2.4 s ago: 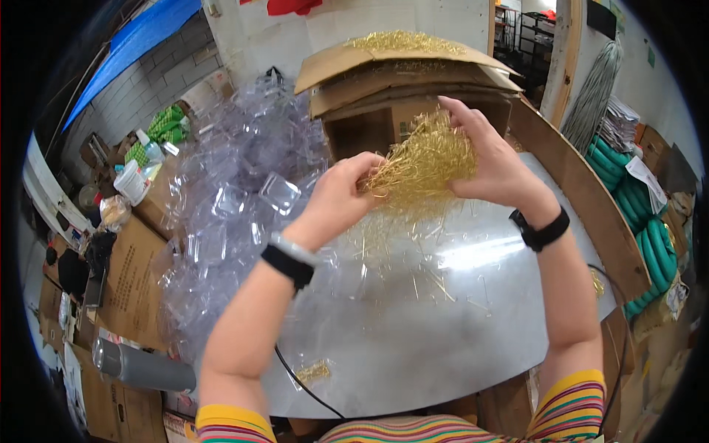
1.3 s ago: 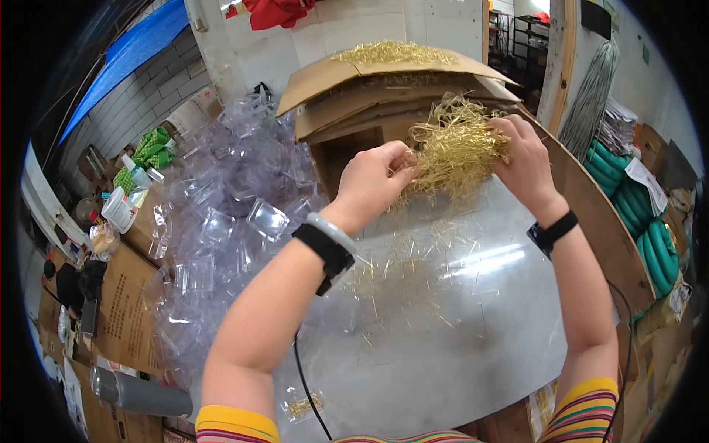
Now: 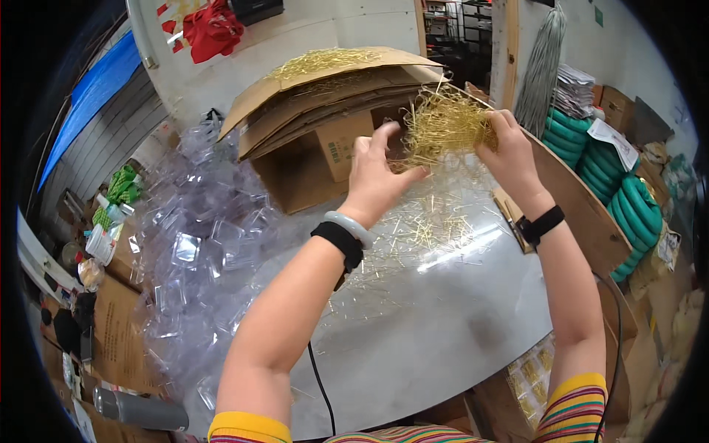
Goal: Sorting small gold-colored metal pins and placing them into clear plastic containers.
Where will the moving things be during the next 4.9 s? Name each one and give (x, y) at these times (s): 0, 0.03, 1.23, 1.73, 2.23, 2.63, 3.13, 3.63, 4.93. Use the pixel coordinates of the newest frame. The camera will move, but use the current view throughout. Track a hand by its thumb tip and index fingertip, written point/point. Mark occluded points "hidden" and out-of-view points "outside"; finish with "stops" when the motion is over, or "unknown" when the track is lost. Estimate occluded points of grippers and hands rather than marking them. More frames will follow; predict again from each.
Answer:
tangled clump of gold pins: (445, 125) (448, 125) (418, 172) (444, 133) (487, 126) (508, 124) (504, 124) (477, 126) (351, 155)
left hand: (423, 167)/(396, 128) (419, 165)/(397, 133) (380, 143)/(375, 150) (396, 153)/(384, 143) (412, 270)/(418, 238) (477, 396)/(508, 359) (474, 395)/(502, 355) (474, 394)/(502, 354) (330, 426)/(319, 407)
right hand: (483, 144)/(486, 117) (482, 145)/(487, 118) (539, 202)/(548, 173) (463, 167)/(469, 133) (500, 134)/(514, 119) (525, 115)/(528, 115) (513, 117)/(506, 115) (502, 114)/(496, 112) (365, 142)/(356, 140)

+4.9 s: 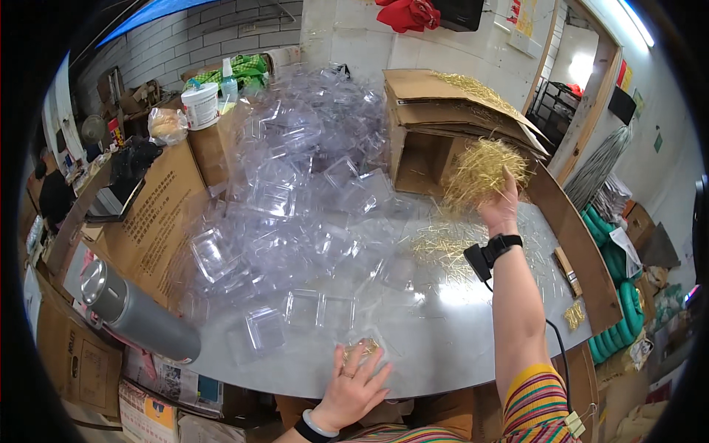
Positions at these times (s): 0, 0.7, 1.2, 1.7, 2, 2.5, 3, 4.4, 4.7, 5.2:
tangled clump of gold pins: (485, 172) (464, 172) (476, 159) (496, 181) (516, 189) (485, 277) (536, 220) (505, 208) (525, 218) (567, 248)
left hand: (386, 393)/(387, 370) (385, 390)/(382, 364) (385, 388)/(384, 362) (383, 386)/(379, 356) (415, 411)/(433, 391) (464, 394)/(490, 375) (466, 384)/(488, 372) (437, 392)/(462, 370) (436, 395)/(459, 366) (434, 398)/(457, 367)
right hand: (504, 169)/(490, 164) (484, 156)/(478, 157) (497, 150)/(481, 148) (525, 169)/(510, 160) (534, 184)/(522, 175) (514, 267)/(505, 252) (542, 226)/(530, 215) (527, 205)/(508, 192) (553, 207)/(542, 197) (567, 245)/(565, 225)

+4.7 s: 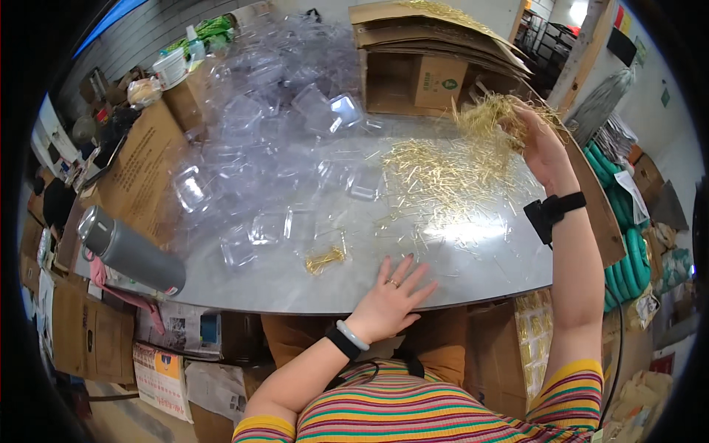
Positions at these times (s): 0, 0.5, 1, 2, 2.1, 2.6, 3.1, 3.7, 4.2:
tangled clump of gold pins: (495, 123) (552, 163) (566, 128) (543, 90) (513, 91) (456, 80) (415, 85) (397, 121) (403, 124)
left hand: (416, 319)/(436, 284) (413, 321)/(434, 286) (408, 321)/(430, 286) (416, 323)/(430, 286) (418, 323)/(431, 286) (422, 327)/(429, 290) (419, 327)/(427, 300) stops
right hand: (525, 109)/(513, 101) (552, 157)/(550, 138) (566, 126)/(566, 116) (540, 81)/(541, 65) (526, 77)/(528, 65) (453, 65)/(459, 54) (417, 80)/(427, 58) (398, 116)/(402, 110) (403, 107)/(406, 104)

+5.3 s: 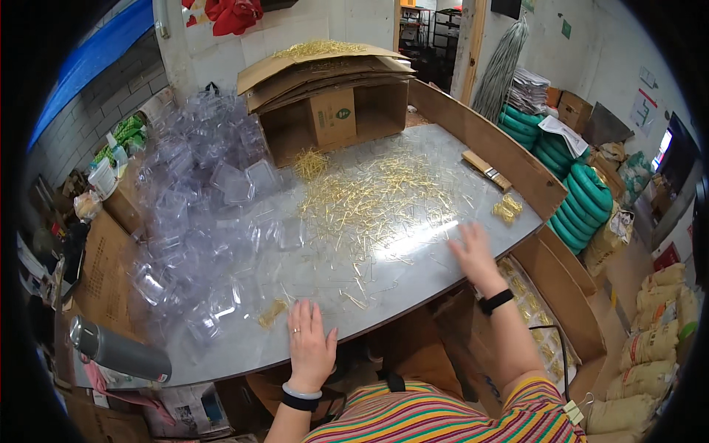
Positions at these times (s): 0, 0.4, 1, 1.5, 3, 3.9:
left hand: (332, 332)/(315, 307) (337, 336)/(321, 310) (339, 328)/(319, 295) (332, 330)/(311, 295) (299, 330)/(303, 309) (329, 330)/(312, 308)
right hand: (446, 247)/(460, 230) (434, 257)/(448, 236) (350, 318)/(349, 285) (345, 309)/(338, 286) (328, 323)/(322, 296) (342, 328)/(329, 301)

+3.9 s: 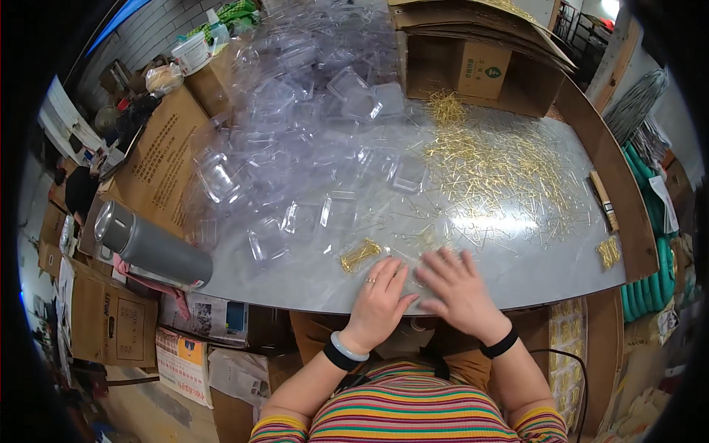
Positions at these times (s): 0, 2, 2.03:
right hand: (426, 299)/(426, 266) (429, 253)/(416, 239) (425, 251)/(412, 237)

